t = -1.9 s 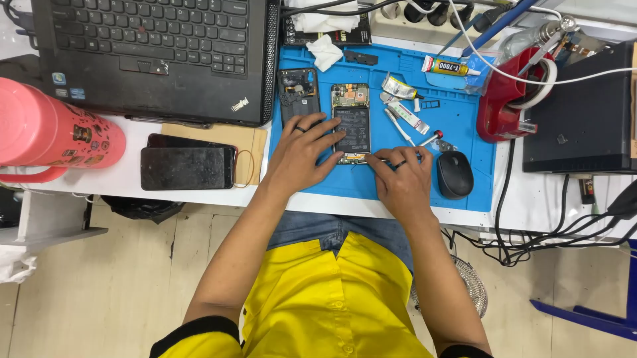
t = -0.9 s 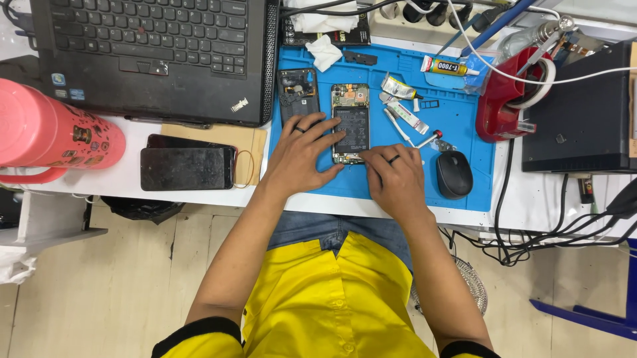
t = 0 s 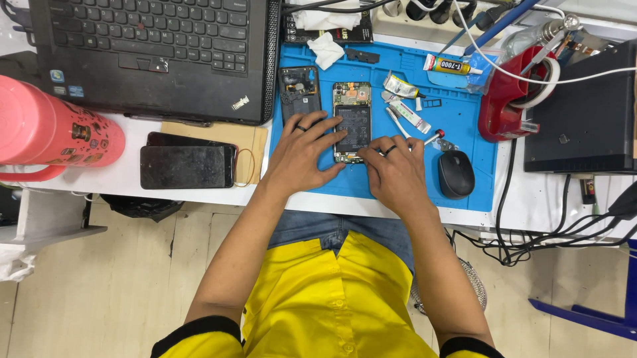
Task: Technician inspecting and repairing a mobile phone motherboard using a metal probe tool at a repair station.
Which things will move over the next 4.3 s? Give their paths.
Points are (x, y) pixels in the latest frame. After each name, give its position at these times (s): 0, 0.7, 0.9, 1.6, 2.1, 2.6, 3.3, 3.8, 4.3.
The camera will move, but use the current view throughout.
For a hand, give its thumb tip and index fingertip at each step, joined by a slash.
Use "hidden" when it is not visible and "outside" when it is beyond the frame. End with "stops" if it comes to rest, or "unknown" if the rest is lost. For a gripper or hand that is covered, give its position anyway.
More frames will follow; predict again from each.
thin metal probe tool: (366, 162) (366, 161) (370, 161) (368, 161) (368, 161) (369, 156) (383, 160) (390, 164) (397, 168)
right hand: (370, 160)/(361, 156) (369, 158)/(359, 156) (376, 160)/(364, 155) (362, 162)/(360, 156) (363, 164)/(361, 158) (365, 161)/(363, 154) (382, 160)/(379, 151) (386, 162)/(384, 156) (391, 164)/(390, 158)

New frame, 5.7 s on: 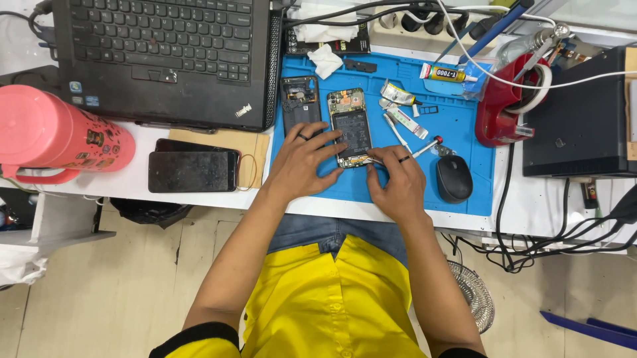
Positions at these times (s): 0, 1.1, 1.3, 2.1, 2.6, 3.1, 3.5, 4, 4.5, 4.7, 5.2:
opened phone with exposed battery and board: (350, 127) (349, 128) (350, 127) (349, 128) (349, 127) (350, 127) (349, 127) (350, 127) (350, 127) (354, 127) (375, 130)
thin metal probe tool: (375, 163) (382, 145) (381, 145) (376, 140) (367, 142) (366, 161) (364, 165) (367, 176) (369, 143) (378, 142) (413, 129)
left hand: (341, 169)/(345, 149) (343, 155)/(343, 147) (342, 155)/(344, 147) (342, 153)/(343, 147) (341, 153)/(343, 147) (341, 153)/(343, 146) (341, 153)/(343, 146) (343, 153)/(344, 147) (340, 152)/(344, 145) (339, 149)/(344, 138) (346, 150)/(351, 117)
right hand: (371, 164)/(367, 155) (367, 148)/(357, 156) (364, 148)/(355, 155) (352, 152)/(352, 156) (350, 148)/(353, 150) (364, 163)/(354, 165) (371, 168)/(363, 161) (370, 181)/(367, 173) (338, 169)/(376, 131) (347, 167)/(382, 127) (393, 164)/(411, 110)

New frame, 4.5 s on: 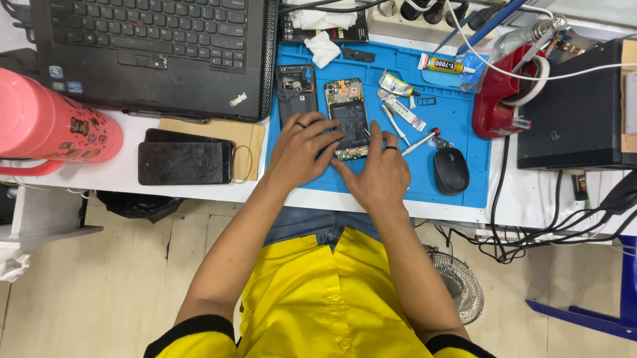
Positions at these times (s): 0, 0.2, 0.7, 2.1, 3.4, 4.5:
opened phone with exposed battery and board: (348, 118) (352, 118) (374, 121) (352, 144) (349, 144) (356, 143)
thin metal probe tool: (367, 134) (376, 134) (413, 121) (403, 157) (388, 152) (383, 148)
left hand: (338, 144)/(343, 137) (337, 141)/(343, 129) (345, 141)/(350, 107) (360, 161)/(350, 118) stops
right hand: (335, 161)/(375, 122) (345, 159)/(381, 119) (392, 156)/(411, 101) (397, 160)/(398, 154) (395, 156)/(393, 152) (391, 154)/(391, 152)

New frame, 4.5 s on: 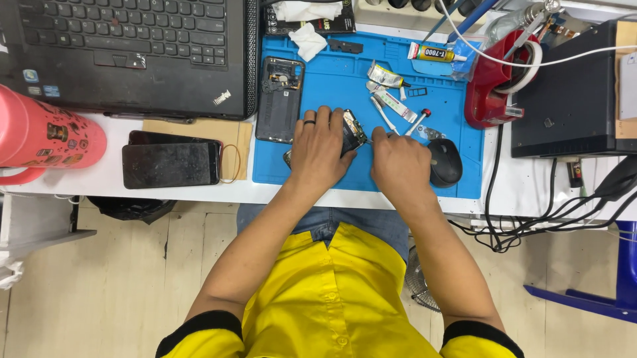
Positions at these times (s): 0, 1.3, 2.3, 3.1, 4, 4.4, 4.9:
opened phone with exposed battery and board: (344, 138) (349, 135) (341, 138) (341, 138) (340, 143) (340, 148) (340, 156)
left hand: (349, 154)/(338, 113) (349, 152)/(342, 111) (350, 156)/(332, 115) (350, 155)/(330, 115) (349, 161)/(334, 120) (347, 165)/(340, 123) (346, 175)/(352, 135)

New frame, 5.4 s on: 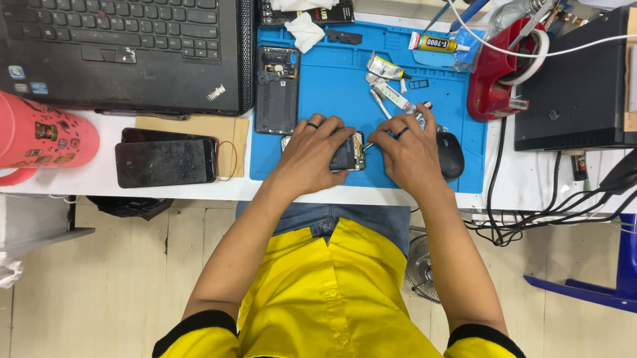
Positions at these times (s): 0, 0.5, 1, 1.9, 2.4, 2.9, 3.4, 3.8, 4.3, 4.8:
opened phone with exposed battery and board: (338, 154) (339, 154) (343, 161) (342, 158) (346, 128) (344, 113) stops
thin metal probe tool: (370, 145) (370, 146) (384, 150) hidden hidden (370, 152) (363, 155) (361, 155) (374, 148) (380, 140)
left hand: (342, 174)/(351, 132) (342, 174)/(352, 132) (345, 180)/(361, 140) (311, 148)/(316, 116) (322, 150)/(329, 120) (337, 158)/(341, 130) (335, 147)/(337, 132) stops
right hand: (381, 139)/(371, 141) (380, 141)/(371, 143) (392, 154)/(381, 147) (367, 181)/(371, 135) (338, 160)/(378, 128) (376, 156)/(362, 148) (375, 149)/(359, 148) (371, 149)/(355, 149) (371, 150)/(354, 149) (366, 142)/(350, 147)

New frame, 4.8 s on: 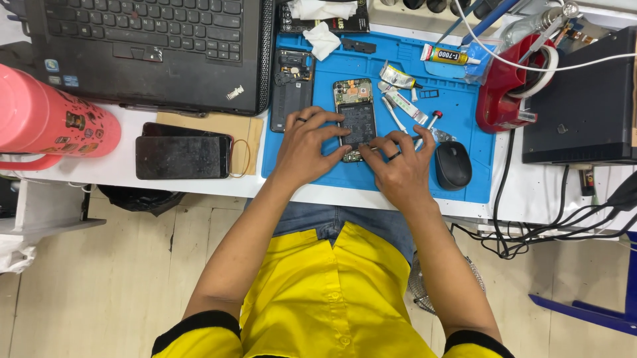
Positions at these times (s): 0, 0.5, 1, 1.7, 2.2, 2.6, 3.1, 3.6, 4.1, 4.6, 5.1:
thin metal probe tool: (390, 145) (390, 138) (381, 131) (383, 140) (380, 145) (378, 143) (381, 138) (381, 137) (380, 137) (377, 137) (375, 147)
right hand: (376, 147)/(361, 151) (369, 143)/(361, 149) (361, 142)/(360, 147) (366, 144)/(359, 151) (364, 149)/(358, 153) (361, 148)/(359, 152) (360, 148)/(358, 152) (360, 148)/(358, 152) (358, 147)/(358, 152) (356, 150)/(356, 154) (385, 152)/(374, 144)

